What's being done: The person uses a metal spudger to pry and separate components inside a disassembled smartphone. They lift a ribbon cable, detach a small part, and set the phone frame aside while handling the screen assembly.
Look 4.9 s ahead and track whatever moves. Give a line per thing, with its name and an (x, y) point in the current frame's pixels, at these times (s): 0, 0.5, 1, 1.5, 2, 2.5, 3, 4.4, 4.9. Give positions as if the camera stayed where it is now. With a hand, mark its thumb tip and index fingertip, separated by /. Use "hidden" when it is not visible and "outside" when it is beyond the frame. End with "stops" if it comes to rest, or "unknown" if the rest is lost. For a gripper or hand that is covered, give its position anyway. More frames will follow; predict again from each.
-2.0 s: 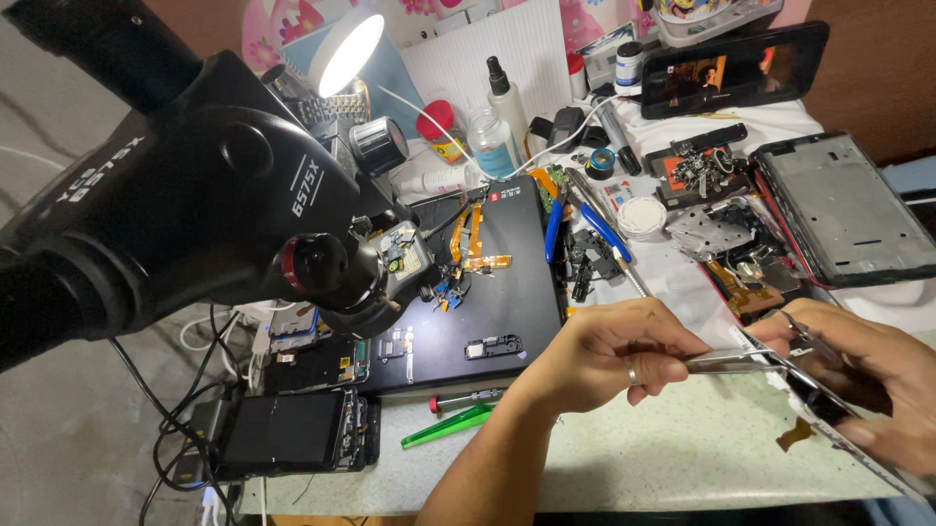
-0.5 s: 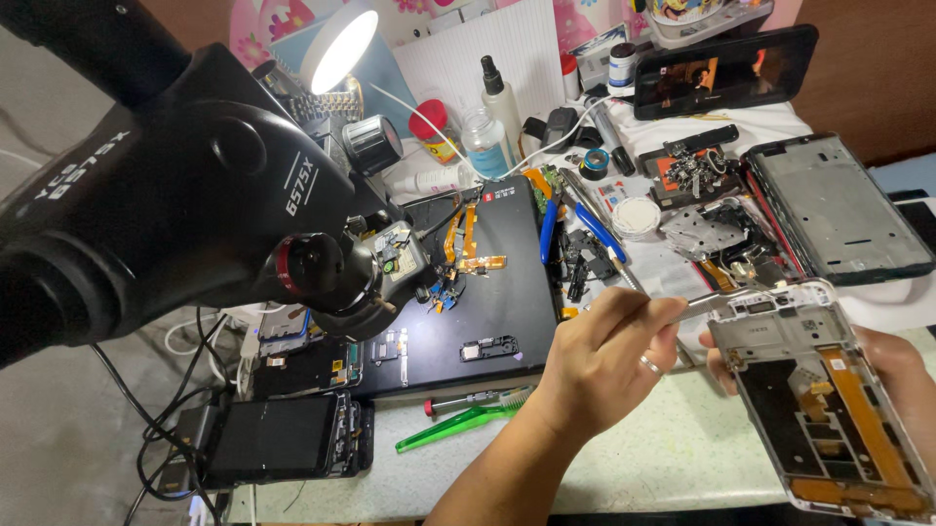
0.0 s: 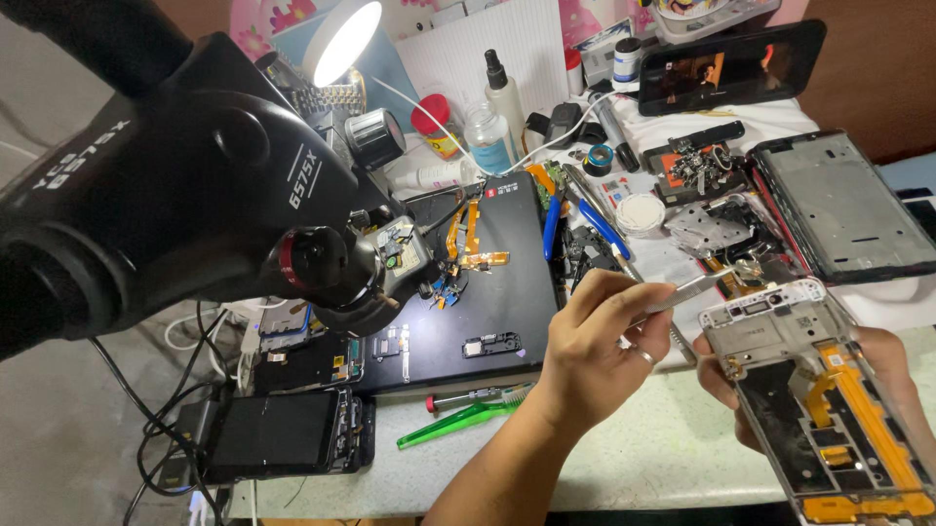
curved metal tweezers: (665, 301) (689, 305) (694, 306) (696, 309) (695, 312) (679, 314) (664, 316) (693, 358) (690, 363)
slim metal spudger: hidden hidden hidden hidden hidden hidden (761, 335) (800, 359) (797, 359)
white and silver phone frame: (816, 406) (816, 406) (816, 408) (814, 411) (812, 409) (809, 401) (815, 428) (829, 430) (823, 429)
left hand: (667, 317)/(669, 289) (657, 331)/(675, 301) (656, 337)/(680, 299) (654, 334)/(682, 302) (655, 344)/(681, 304) (670, 340)/(684, 305) (662, 329)/(666, 302) (690, 377)/(700, 350) (693, 384)/(711, 350)
right hand: (799, 321)/(709, 323) (820, 311)/(722, 333) (804, 306)/(698, 333) (810, 313)/(701, 331) (834, 326)/(729, 325) (826, 318)/(728, 328) (854, 409)/(757, 353) (857, 445)/(754, 346) (841, 431)/(756, 347)

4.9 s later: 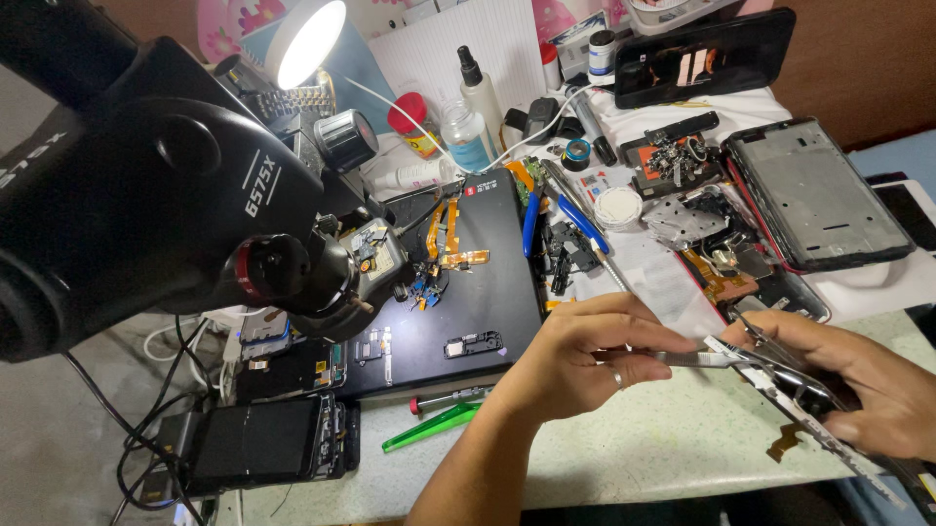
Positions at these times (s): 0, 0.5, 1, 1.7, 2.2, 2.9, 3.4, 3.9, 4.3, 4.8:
curved metal tweezers: (665, 358) (683, 357) (684, 353) (628, 306) (634, 308) (648, 314) (660, 323) (670, 332) (680, 334) (623, 277)
slim metal spudger: (775, 348) (783, 331) (779, 329) (764, 318) (760, 321) (772, 331) (777, 329) (775, 335) (770, 328) (754, 327)
white and silver phone frame: (801, 416) (799, 409) (786, 400) (781, 398) (781, 405) (784, 411) (793, 412) (794, 420) (796, 415) (767, 408)
phone screen with orange ribbon cable: (818, 396) (821, 400) (820, 386) (803, 390) (802, 400) (806, 405) (815, 408) (817, 414) (820, 408) (795, 404)
left hand: (670, 378)/(685, 344) (670, 372)/(687, 347) (671, 368)/(680, 349) (622, 311)/(625, 295) (624, 312)/(636, 294) (616, 321)/(646, 302) (652, 333)/(673, 302) (658, 344)/(681, 319) (671, 346)/(692, 325) (617, 293)/(633, 273)
right hand: (818, 419)/(736, 337) (801, 412)/(757, 315) (790, 414)/(745, 321) (762, 378)/(742, 314) (757, 370)/(741, 322) (756, 376)/(739, 331) (764, 370)/(743, 329) (758, 380)/(735, 336) (770, 378)/(737, 328) (743, 383)/(722, 328)

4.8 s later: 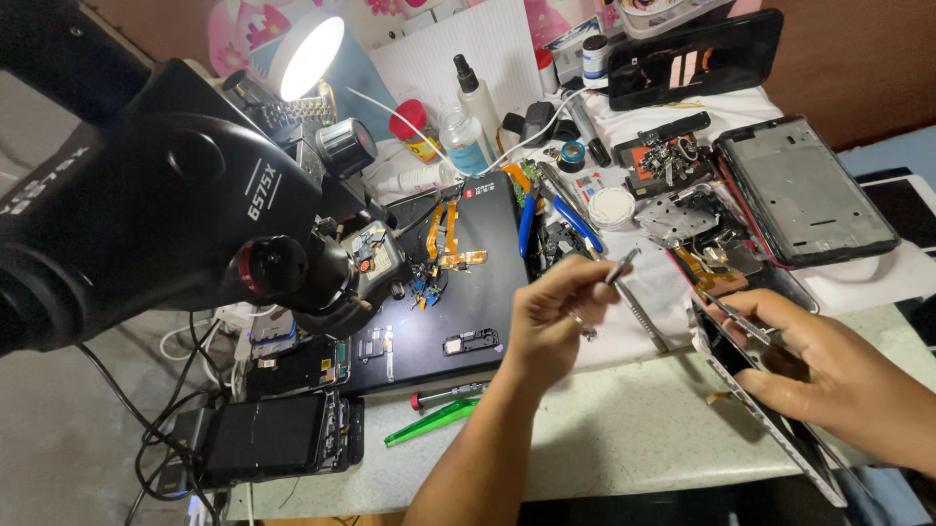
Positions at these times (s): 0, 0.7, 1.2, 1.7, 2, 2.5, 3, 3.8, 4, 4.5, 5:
curved metal tweezers: (610, 275) (615, 300) (606, 299) (609, 306) (617, 309) (640, 318) (562, 315) (468, 312) stops
slim metal spudger: (747, 324) (746, 319) (753, 327) (756, 330) (757, 329) (764, 324) (754, 321) hidden hidden hidden (851, 358)
white and silver phone frame: (760, 405) (752, 404) (761, 412) (765, 415) (765, 414) (774, 414) (770, 409) (681, 378) (675, 385) (653, 395) (622, 407)
phone screen with orange ribbon cable: (788, 400) (780, 399) (785, 405) (789, 409) (789, 408) (798, 410) (793, 404) (716, 391) (696, 400) (660, 414) (628, 422)
left hand: (608, 292)/(623, 271) (603, 309)/(617, 289) (608, 305)/(625, 288) (613, 317)/(636, 299) (620, 321)/(652, 296) (635, 324)/(649, 302) (548, 292)/(560, 272) (576, 380)/(556, 351) (667, 480)/(635, 435) (563, 445)/(581, 434) (542, 420)/(569, 416)
right hand: (736, 380)/(716, 326) (722, 372)/(733, 330) (732, 369)/(725, 330) (735, 367)/(726, 329) (737, 367)/(729, 330) (739, 366)/(730, 327) (750, 358)/(728, 323) (722, 339)/(685, 342) (710, 355)/(690, 340) (685, 406)/(702, 396) (773, 366)/(789, 322)

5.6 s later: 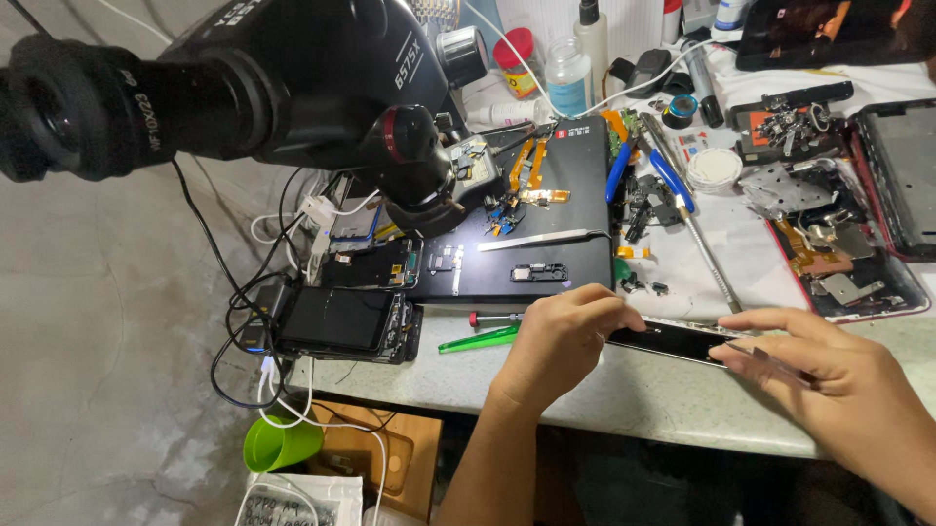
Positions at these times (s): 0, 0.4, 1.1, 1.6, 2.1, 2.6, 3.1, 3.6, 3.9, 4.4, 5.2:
slim metal spudger: (782, 367) (769, 332) (774, 329) (683, 369) (598, 406) (589, 468) (846, 347) (870, 381) (862, 374) (855, 371) (788, 333)
white and silver phone frame: (670, 329) (667, 320) (673, 320) (669, 322) (665, 309) (684, 324) (677, 318) (679, 316) (679, 314) (678, 312) (687, 315)
phone screen with orange ribbon cable: (670, 349) (666, 344) (670, 348) (675, 342) (669, 330) (687, 348) (682, 346) (685, 347) (686, 346) (684, 351) (689, 357)
left hand: (615, 320)/(637, 320) (507, 266)/(517, 261) (629, 350)/(614, 325) (623, 339)/(610, 330) (623, 333)/(612, 323) (630, 342)/(620, 328) (630, 348)/(620, 332) (632, 357)/(622, 337) (634, 360)/(624, 340) (634, 369)/(623, 349) (638, 377)/(627, 355)
right hand: (730, 372)/(729, 360) (730, 356)/(719, 332) (729, 360)/(717, 332) (617, 451)/(630, 440) (552, 437)/(547, 404) (580, 490)/(569, 525) (871, 373)/(847, 353) (857, 382)/(833, 369) (829, 381)/(813, 365) (826, 373)/(812, 365) (826, 359)/(818, 340)

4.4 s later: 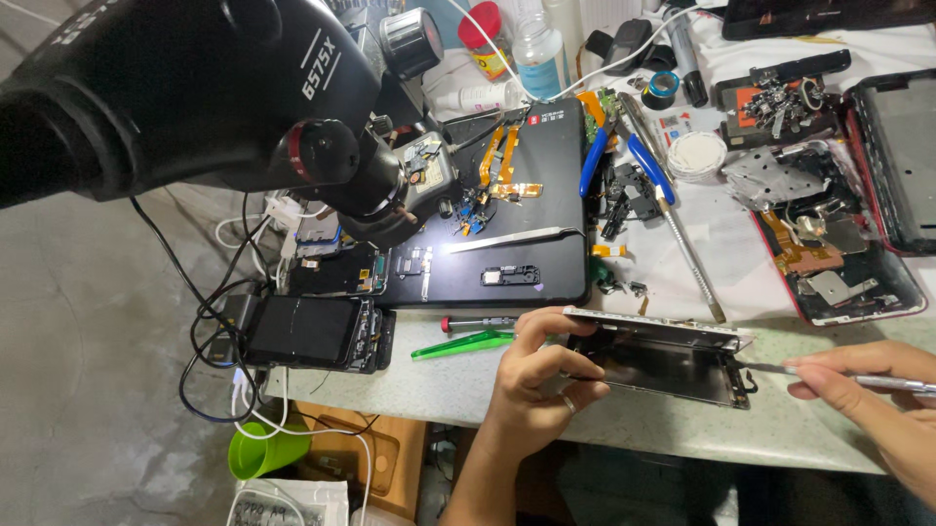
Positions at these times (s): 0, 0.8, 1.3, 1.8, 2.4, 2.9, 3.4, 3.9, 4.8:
slim metal spudger: (853, 378) (778, 342) (729, 318) (723, 323) (707, 429) (695, 435) (693, 418) (694, 411) (735, 344)
white and silver phone frame: (654, 330) (663, 332) (654, 329) (650, 331) (642, 364) (634, 366) (627, 367) (627, 368) (654, 330)
phone screen with orange ribbon cable: (660, 374) (658, 385) (645, 398) (642, 401) (638, 432) (630, 437) (624, 442) (637, 441) (646, 416)
left hand: (608, 393)/(595, 373) (613, 400)/(599, 378) (620, 406)/(605, 387) (615, 401)/(600, 384) (620, 396)/(618, 388) (611, 386)/(607, 385) (610, 386)/(600, 391) (606, 397)/(605, 386) (625, 403)/(640, 377)
right hand: (821, 381)/(807, 371) (819, 369)/(811, 346) (696, 335)/(703, 320) (683, 335)/(698, 318) (678, 422)/(680, 392) (665, 428)/(670, 400) (658, 421)/(669, 391) (666, 412)/(672, 386) (697, 349)/(698, 323)

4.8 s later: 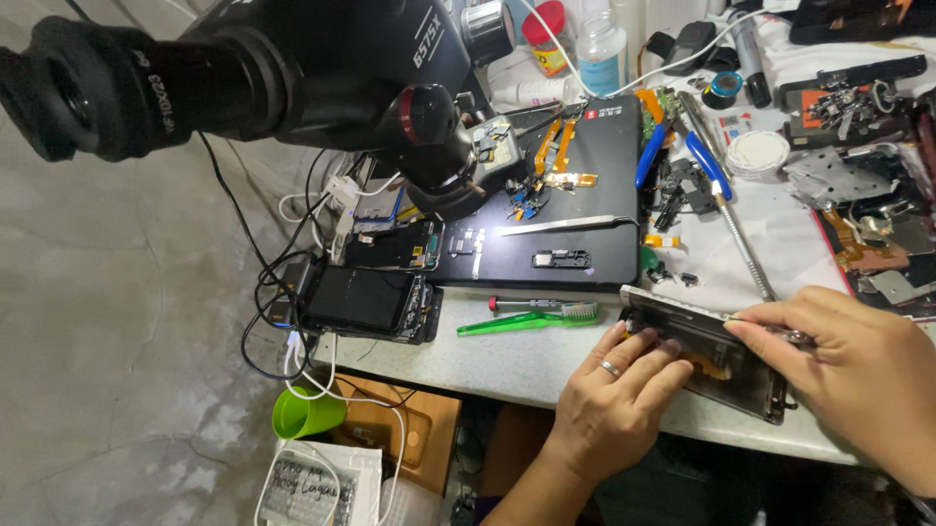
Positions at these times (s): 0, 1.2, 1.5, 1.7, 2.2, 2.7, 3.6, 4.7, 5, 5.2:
slim metal spudger: (782, 332) (780, 282) (791, 305) (777, 337) (894, 308) (789, 350) hidden (769, 351) (800, 337) hidden
white and silver phone frame: (699, 316) (704, 301) (704, 310) (716, 327) (651, 287) (685, 310) (908, 195) (711, 383) (708, 376) (708, 376)
phone screen with orange ribbon cable: (706, 371) (711, 371) (735, 393) (735, 393) (735, 393) (735, 393) (750, 387) (620, 298) (625, 291) (716, 272)
left hand: (667, 381)/(684, 356) (669, 398)/(694, 376) (636, 385)/(671, 341) (671, 337)/(687, 301) (621, 301)/(617, 289) (661, 331)/(641, 320) (692, 434)/(681, 373) (558, 329)/(559, 315) (574, 321)/(572, 306) (655, 318)/(652, 298)
right hand: (742, 335)/(744, 311) (741, 286)/(752, 277) (738, 307)/(746, 293) (735, 335)/(735, 306) (818, 286)/(822, 277) (731, 356)/(749, 344) (913, 264)/(875, 259) (796, 369)/(741, 343) (747, 340)/(774, 338) (731, 307)/(728, 292)

